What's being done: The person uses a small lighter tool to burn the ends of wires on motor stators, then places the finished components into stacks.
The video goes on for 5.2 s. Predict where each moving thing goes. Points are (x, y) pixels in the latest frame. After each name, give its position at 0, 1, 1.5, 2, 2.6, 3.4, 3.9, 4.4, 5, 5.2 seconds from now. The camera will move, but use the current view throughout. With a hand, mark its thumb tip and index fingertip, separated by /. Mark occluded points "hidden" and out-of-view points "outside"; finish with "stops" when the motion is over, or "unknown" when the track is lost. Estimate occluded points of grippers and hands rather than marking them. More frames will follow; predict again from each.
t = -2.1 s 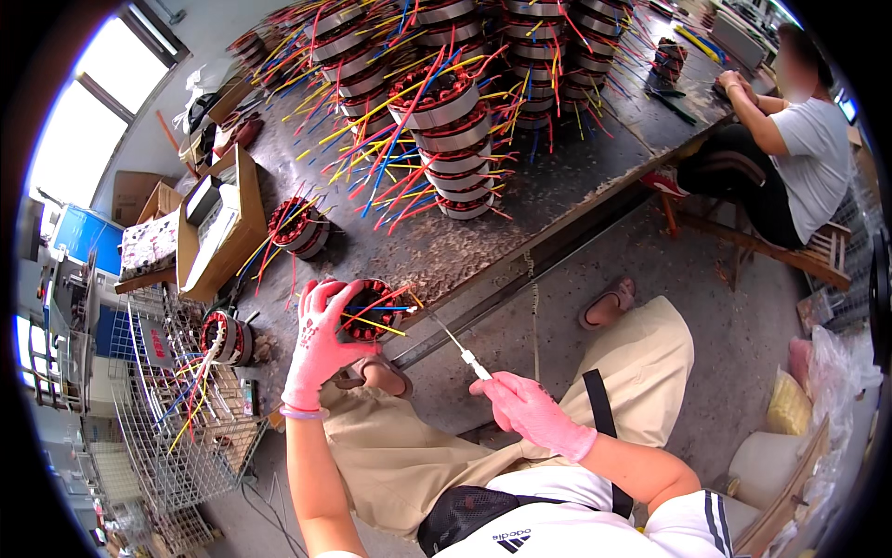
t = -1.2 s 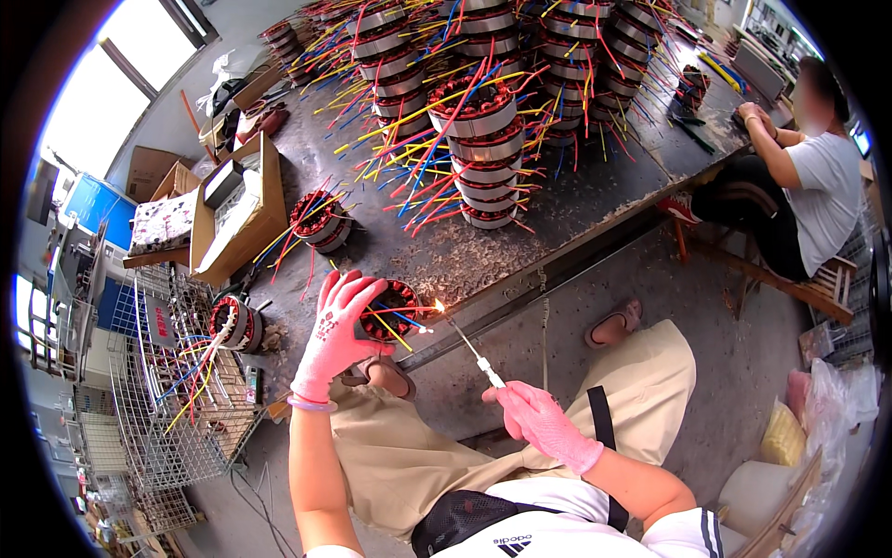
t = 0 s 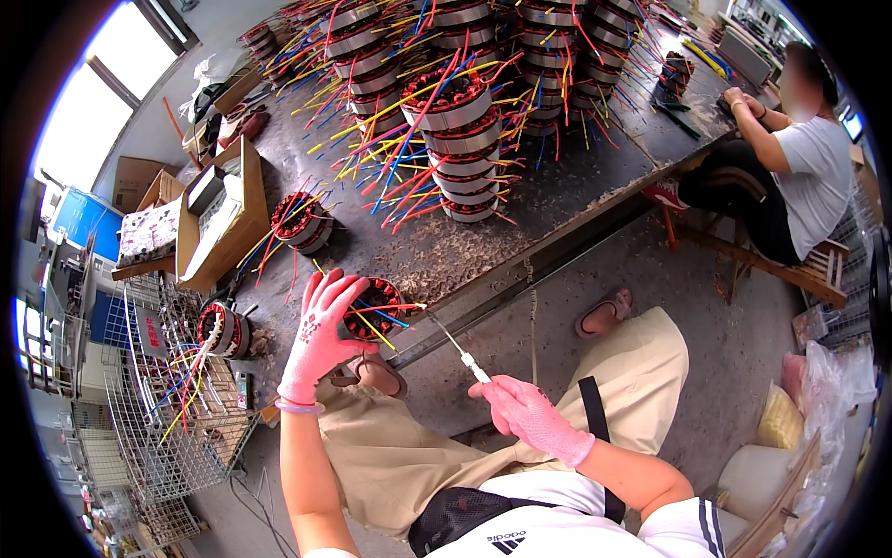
white-handled gas torch lighter: (474, 367) (476, 367) (476, 367) (474, 367) (474, 367) (511, 359) (601, 322) (609, 320) stops
motor stator with colored wires: (371, 310) (371, 308) hidden hidden (372, 308) (369, 309) (264, 218) (292, 208) (287, 206) (279, 209)
right hand: (487, 389)/(472, 399) (487, 388)/(474, 399) (488, 387)/(474, 399) (485, 388)/(473, 400) (486, 387)/(474, 399) (527, 384)/(507, 391) (615, 341)/(588, 350) (620, 342)/(596, 350) stops

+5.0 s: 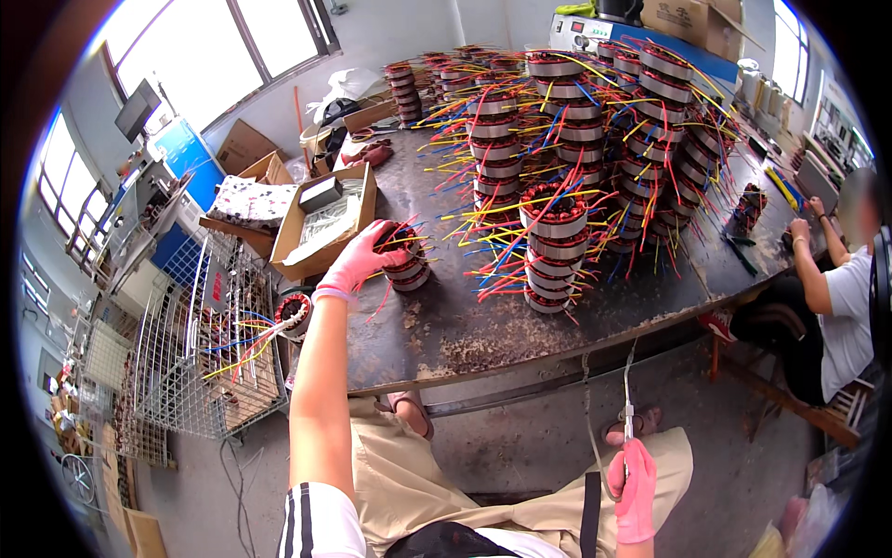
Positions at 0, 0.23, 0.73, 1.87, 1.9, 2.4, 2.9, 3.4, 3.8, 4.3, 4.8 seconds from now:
white-handled gas torch lighter: (629, 420) (629, 419) (640, 422) (593, 431) (591, 431) (555, 438) (513, 442) (505, 441) stops
motor stator with colored wires: (555, 211) (555, 211) (553, 212) (434, 346) (434, 346) (428, 345) (431, 347) (432, 349) (433, 348) stops
left hand: (407, 259)/(397, 227) (399, 248)/(384, 207) (570, 235)/(526, 164) (465, 352)/(426, 304) (465, 353)/(427, 303) (459, 357)/(429, 305) (436, 379)/(434, 317) (434, 380)/(432, 317) unknown
right hand: (631, 441)/(609, 441) (636, 441)/(612, 440) (643, 444)/(617, 442) (597, 453)/(575, 454) (596, 453)/(574, 455) (561, 458)/(545, 461) (516, 458)/(505, 461) (508, 459)/(496, 463) stops

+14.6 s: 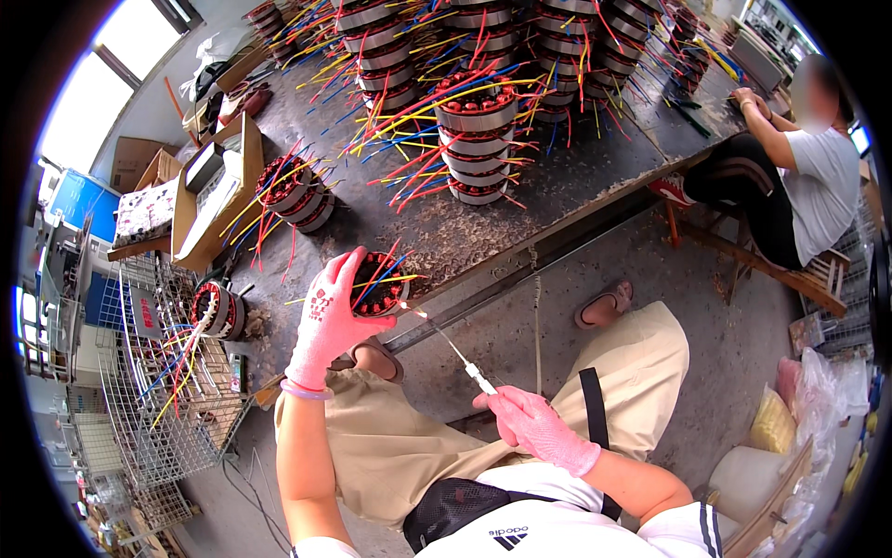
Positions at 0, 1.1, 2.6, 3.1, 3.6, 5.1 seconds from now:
white-handled gas torch lighter: (479, 378) (479, 360) (481, 362) (479, 362) (481, 362) (484, 357)
right hand: (493, 399)/(477, 410) (490, 379)/(473, 390) stops

